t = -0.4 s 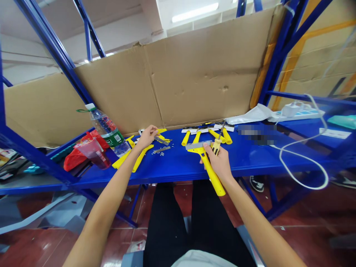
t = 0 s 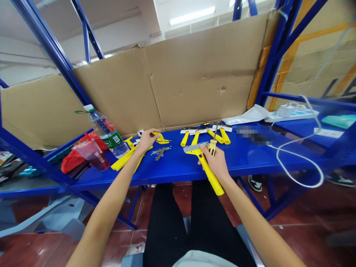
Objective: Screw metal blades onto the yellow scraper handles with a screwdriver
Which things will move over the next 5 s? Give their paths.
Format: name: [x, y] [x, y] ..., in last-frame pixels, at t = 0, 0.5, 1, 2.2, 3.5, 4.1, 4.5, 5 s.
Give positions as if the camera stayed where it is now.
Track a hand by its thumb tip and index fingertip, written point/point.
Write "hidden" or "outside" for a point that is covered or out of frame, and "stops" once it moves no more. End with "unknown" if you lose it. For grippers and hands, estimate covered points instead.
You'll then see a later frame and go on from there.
yellow scraper handle: [207, 169] [208, 168] [209, 169] [210, 167] [195, 174] [196, 173] [193, 175] [199, 160]
yellow and black screwdriver: [212, 145] [212, 144] [213, 144] [213, 144] [200, 154] [202, 153] [198, 154] [209, 145]
metal blade: [195, 147] [195, 148] hidden hidden hidden hidden hidden [193, 137]
yellow plastic clamp plate: [157, 135] [186, 142] [195, 143] [196, 146] [186, 156] [187, 155] [184, 156] [194, 141]
left hand: [162, 134]/[161, 132] [190, 140]/[189, 132] [201, 144]/[199, 145] [199, 146]/[197, 144] [184, 152]/[184, 154] [178, 154]/[178, 155] [176, 157]/[175, 154] [164, 144]/[164, 145]
right hand: [199, 143]/[202, 151] [197, 145]/[201, 148] [197, 146]/[200, 148] [198, 146]/[199, 150] [182, 161]/[184, 167] [185, 157]/[184, 165] [183, 158]/[182, 167] [193, 145]/[191, 152]

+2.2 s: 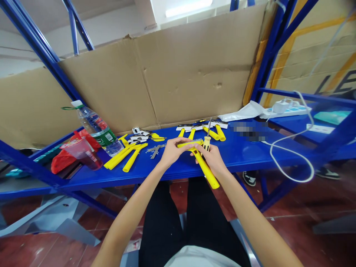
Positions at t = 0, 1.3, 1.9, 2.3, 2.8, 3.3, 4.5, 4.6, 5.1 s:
yellow scraper handle: [204, 165] [189, 172] [189, 172] [187, 173] [193, 158] stops
yellow and black screwdriver: [207, 142] [193, 152] [195, 151] [192, 152] [203, 142] [204, 140] [203, 140] stops
yellow plastic clamp plate: [190, 144] [179, 155] [180, 153] [178, 154] [188, 139] stops
left hand: [193, 144]/[192, 142] [177, 151]/[178, 152] [171, 152]/[172, 153] [169, 156]/[169, 153] [157, 142]/[158, 143] [167, 146]/[166, 144] [145, 154]/[146, 152] [146, 154]/[146, 151] [148, 151]/[147, 151]
right hand: [191, 144]/[194, 148] [176, 159]/[178, 165] [178, 156]/[177, 164] [176, 157]/[175, 165] [187, 143]/[185, 150] [189, 141]/[190, 146] [188, 141]/[188, 147] stops

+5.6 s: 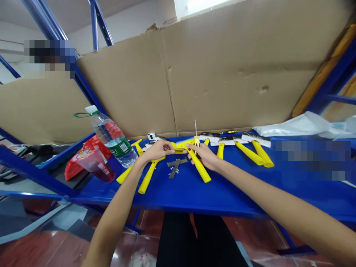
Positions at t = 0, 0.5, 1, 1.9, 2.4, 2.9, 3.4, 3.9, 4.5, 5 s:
yellow and black screwdriver: [197, 140] [198, 144] [199, 144] [202, 142] [201, 144] [199, 145] [201, 144] [201, 144] [206, 142] [210, 140]
metal blade: [206, 152] [190, 144] [190, 143] [189, 143] [188, 144] [188, 144] hidden hidden hidden [199, 133]
yellow plastic clamp plate: [185, 145] [189, 147] [190, 146] [189, 146] [188, 147] [188, 147] [192, 146] [191, 146] [194, 141] [199, 137]
left hand: [176, 152]/[173, 152] [184, 148]/[184, 150] [183, 149]/[186, 150] [177, 154]/[178, 153] [180, 157]/[180, 158] [179, 156]/[178, 157] [192, 144]/[191, 146] [192, 141]/[191, 138] [184, 140]/[186, 137] [198, 148]/[199, 136]
right hand: [184, 145]/[186, 147] [185, 147]/[185, 152] [187, 148]/[186, 150] [189, 146]/[190, 147] [188, 147]/[188, 148] [187, 149]/[187, 149] [186, 148]/[188, 149] [186, 149]/[188, 149] [189, 144]/[192, 146] [198, 137]/[197, 142]

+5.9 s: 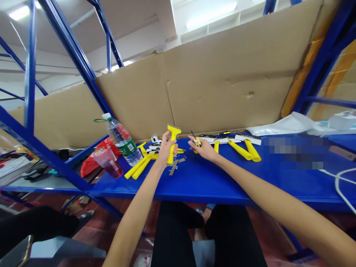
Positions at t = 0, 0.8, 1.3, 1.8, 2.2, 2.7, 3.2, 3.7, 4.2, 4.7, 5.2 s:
yellow scraper handle: [172, 145] [156, 140] [160, 143] [164, 144] [168, 146] [173, 149] [178, 152] [178, 154] [179, 156] [179, 157] [180, 162]
yellow and black screwdriver: [197, 142] [185, 154] [187, 157] [192, 144] [210, 128] [208, 129] [198, 136] [197, 138] [195, 136] [196, 135] [195, 138]
metal blade: [175, 127] [161, 120] [166, 123] [168, 127] [173, 128] [181, 132] [185, 133] [186, 135] hidden hidden hidden
yellow plastic clamp plate: [174, 131] [160, 124] [166, 127] [168, 131] [173, 131] [181, 136] [185, 137] [187, 140] [188, 141] [188, 142] [190, 148]
left hand: [178, 141]/[173, 130] [159, 141]/[158, 124] [164, 143]/[163, 126] [169, 142]/[166, 128] [172, 145]/[170, 130] [179, 148]/[177, 135] [184, 150]/[185, 139] [186, 152]/[188, 139] [187, 154]/[188, 142] [187, 156]/[188, 144] [186, 160]/[187, 148]
right hand: [187, 143]/[187, 142] [184, 159]/[184, 160] [189, 157]/[187, 157] [187, 146]/[187, 149] [196, 128]/[198, 126] [194, 130]/[194, 129] [188, 135]/[187, 137] [188, 138]/[188, 139] [186, 140]/[189, 140] [185, 142]/[192, 141] [185, 147]/[191, 145]

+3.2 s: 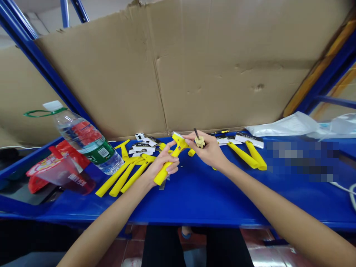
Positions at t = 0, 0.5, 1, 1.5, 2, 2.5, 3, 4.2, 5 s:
yellow scraper handle: [170, 161] [171, 164] [172, 167] [172, 168] [174, 179] [158, 202] [161, 205] [173, 198] [173, 198]
yellow and black screwdriver: [199, 141] [196, 143] [194, 140] [195, 138] [194, 142] [184, 158] [183, 154] [184, 156] [184, 158]
metal blade: [180, 136] [181, 138] hidden hidden hidden [157, 168] [158, 168] [168, 166] [172, 165]
yellow plastic clamp plate: [180, 141] [183, 144] [184, 146] [185, 148] [188, 158] [157, 173] [159, 172] [169, 170] [172, 169]
left hand: [180, 160]/[179, 142] [183, 163]/[183, 143] [183, 165]/[184, 146] [184, 169]/[184, 149] [184, 177]/[183, 156] [161, 193]/[153, 177] [165, 195]/[154, 175] [177, 187]/[166, 172] [178, 187]/[170, 171]
right hand: [186, 140]/[183, 141] [184, 143]/[185, 143] [181, 145]/[185, 144] [181, 148]/[188, 145] [181, 157]/[188, 151] [181, 166]/[181, 164] [178, 160]/[182, 161] [178, 169]/[179, 164] [181, 175]/[183, 166]

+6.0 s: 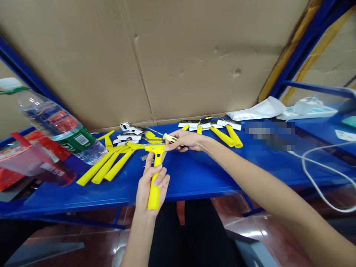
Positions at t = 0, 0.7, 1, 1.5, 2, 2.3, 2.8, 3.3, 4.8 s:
yellow scraper handle: [156, 176] [164, 172] [163, 171] [171, 171] [168, 172] stops
yellow and black screwdriver: [168, 138] [174, 105] [162, 88] [170, 112] [167, 117] [166, 119] [166, 119] [161, 121] [162, 123]
metal blade: [156, 145] [164, 141] [164, 141] [172, 142] stops
yellow plastic clamp plate: [156, 149] [165, 145] [165, 145] [173, 146] stops
left hand: [161, 166]/[154, 150] [167, 161]/[159, 147] [166, 160]/[159, 147] [173, 161]/[167, 148] [171, 161]/[162, 147] [171, 162]/[164, 148] stops
right hand: [165, 155]/[169, 145] [171, 114]/[176, 113] [156, 84]/[163, 79] [169, 112]/[166, 110] [166, 119]/[165, 117] [165, 121]/[165, 118] [164, 120]/[164, 118] [160, 125]/[155, 122] [159, 125]/[158, 122]

